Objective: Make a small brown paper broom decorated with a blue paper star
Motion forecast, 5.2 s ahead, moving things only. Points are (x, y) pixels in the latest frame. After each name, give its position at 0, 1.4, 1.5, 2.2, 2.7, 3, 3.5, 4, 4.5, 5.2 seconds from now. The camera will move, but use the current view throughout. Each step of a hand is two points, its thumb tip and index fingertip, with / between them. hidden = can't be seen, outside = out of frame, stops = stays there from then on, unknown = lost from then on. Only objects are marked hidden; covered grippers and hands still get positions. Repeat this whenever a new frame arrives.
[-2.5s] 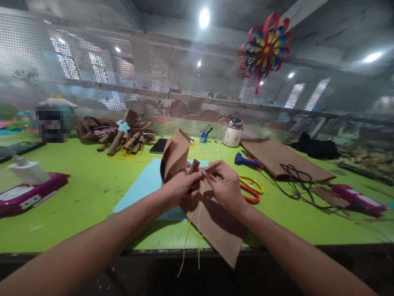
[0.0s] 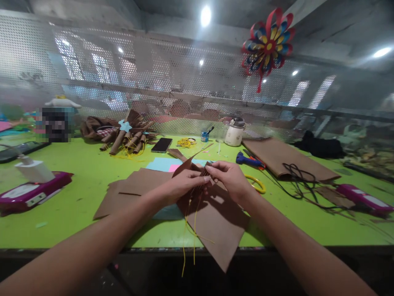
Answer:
small pleated brown paper piece: (207, 170) (218, 167) (220, 171) (199, 172) (198, 168) (198, 169) (205, 171) (214, 183) (209, 172) (204, 169)
left hand: (210, 180)/(212, 187) (200, 169)/(200, 154) (198, 168)/(199, 153) (195, 166)/(197, 148) (192, 156)/(201, 152) (194, 155)/(205, 159) (193, 160)/(197, 162) (208, 175)/(209, 181) (211, 179)/(207, 181) (201, 169)/(199, 177)
right hand: (207, 170)/(208, 175) (217, 171)/(221, 165) (216, 171)/(217, 163) (198, 182)/(204, 185) (199, 181)/(207, 182) (199, 181)/(209, 182) (206, 169)/(203, 173) (213, 159)/(207, 169) (205, 171)/(203, 171) (208, 169)/(209, 173)

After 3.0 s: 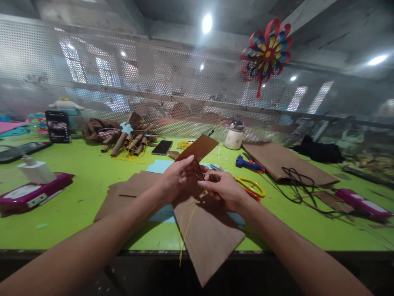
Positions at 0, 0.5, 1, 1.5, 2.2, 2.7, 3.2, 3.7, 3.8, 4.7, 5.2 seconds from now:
small pleated brown paper piece: (199, 172) (206, 174) (214, 186) (209, 175) (204, 172) (204, 170) (203, 168) (193, 165) (199, 170) (205, 170) (206, 169)
left hand: (195, 158)/(205, 162) (194, 163)/(198, 165) (209, 178)/(209, 184) (211, 182)/(208, 184) (202, 172)/(199, 180) (198, 168)/(192, 177) (195, 166)/(188, 175) (198, 171)/(199, 177) (202, 175)/(208, 176) (200, 165)/(200, 173) (199, 165)/(200, 170)
right hand: (199, 183)/(209, 185) (207, 171)/(203, 176) (214, 162)/(207, 172) (206, 174)/(204, 174) (208, 172)/(209, 176) (212, 171)/(213, 172) (211, 170)/(214, 173) (219, 162)/(213, 163) (212, 170)/(206, 165) (214, 168)/(214, 171) (214, 167)/(217, 170)

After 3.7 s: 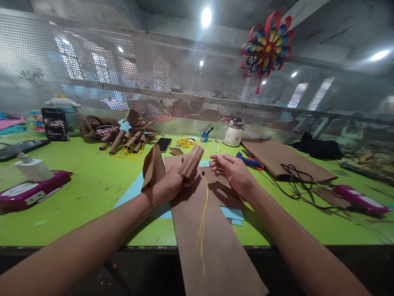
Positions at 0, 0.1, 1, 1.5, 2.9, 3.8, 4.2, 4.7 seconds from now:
small pleated brown paper piece: (191, 162) (197, 167) (203, 167) (204, 165) (205, 173) (207, 174) (205, 176) (202, 166)
scissors with red and yellow handles: (253, 184) (253, 184) (253, 184) (253, 184) (253, 184) (253, 184) (253, 184) (238, 182)
thin brown paper stick: (182, 161) (182, 161) (181, 162) (182, 161) (187, 164) (192, 166) (191, 167) (182, 161)
left hand: (196, 168)/(197, 174) (200, 172)/(206, 173) (198, 162)/(199, 170) (197, 162)/(198, 167) (203, 167)/(198, 176) (208, 173)/(207, 170) (205, 174)/(203, 174) (198, 165)/(198, 163)
right hand: (218, 159)/(211, 159) (210, 167)/(204, 161) (212, 165)/(213, 168) (212, 164)/(215, 167) (213, 164)/(212, 164) (214, 159)/(214, 169) (215, 158)/(215, 170) (238, 178)/(237, 175)

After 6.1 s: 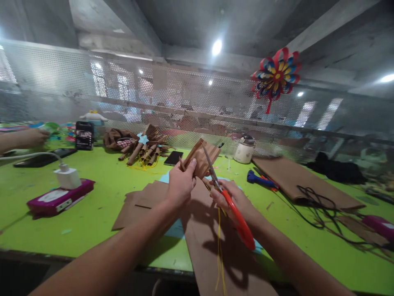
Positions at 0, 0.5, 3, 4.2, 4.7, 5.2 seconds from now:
small pleated brown paper piece: (202, 158) (201, 157) (206, 163) (210, 166) (210, 166) (217, 182)
scissors with red and yellow handles: (227, 198) (226, 199) (230, 199) (232, 197) (233, 197) (251, 189)
thin brown paper stick: (182, 164) (182, 164) hidden hidden hidden (202, 176)
left hand: (198, 160)/(196, 162) (197, 160)/(196, 161) (210, 167)/(207, 173) (212, 170)/(214, 173) (212, 170)/(215, 174) (219, 186)/(219, 186)
right hand: (212, 194)/(208, 185) (212, 196)/(209, 185) (219, 190)/(213, 187) (222, 189)/(218, 194) (222, 186)/(220, 195) (247, 188)/(246, 182)

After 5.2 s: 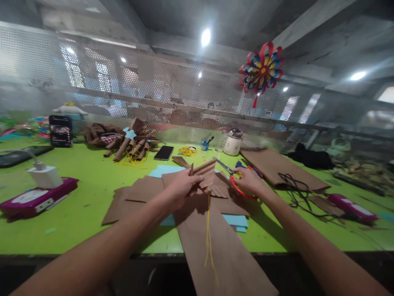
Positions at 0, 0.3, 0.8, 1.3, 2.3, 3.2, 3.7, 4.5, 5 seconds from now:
small pleated brown paper piece: (205, 174) (209, 180) (211, 185) (215, 187) (214, 185) (214, 182) (213, 181) (220, 177) (219, 175)
scissors with red and yellow handles: (237, 179) (241, 190) (254, 188) stops
thin brown paper stick: (191, 169) (196, 173) (197, 174) (204, 181) (205, 184) (205, 184) (205, 182) (204, 177) (202, 177)
left hand: (207, 177)/(207, 178) (211, 180)/(211, 175) (209, 176)/(207, 185) (213, 184)/(214, 192) (214, 186)/(218, 194) (214, 188)/(221, 186) (215, 186)/(221, 183) (216, 185)/(217, 186) (215, 183)/(209, 190)
right hand: (234, 179)/(234, 173) (230, 176)/(232, 178) (212, 180)/(209, 182) (213, 182)/(210, 184) (212, 184)/(215, 190) (211, 186)/(214, 191) (211, 185)/(213, 190) (214, 181)/(215, 182) (230, 164)/(231, 167)

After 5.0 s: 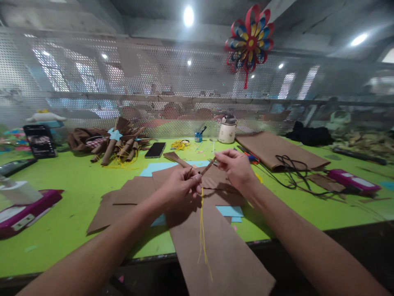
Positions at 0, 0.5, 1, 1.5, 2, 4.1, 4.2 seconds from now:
left hand: (204, 177)/(198, 185) (203, 174)/(200, 182) (203, 176)/(200, 183) (201, 177)/(196, 181) (198, 177)/(196, 180) (191, 177)/(189, 178) (190, 176)/(188, 177)
right hand: (218, 154)/(220, 157) (203, 170)/(202, 173) (202, 171)/(204, 173) (201, 177)/(198, 178) (201, 173)/(200, 175) (330, 292)/(305, 257) (305, 295)/(276, 256)

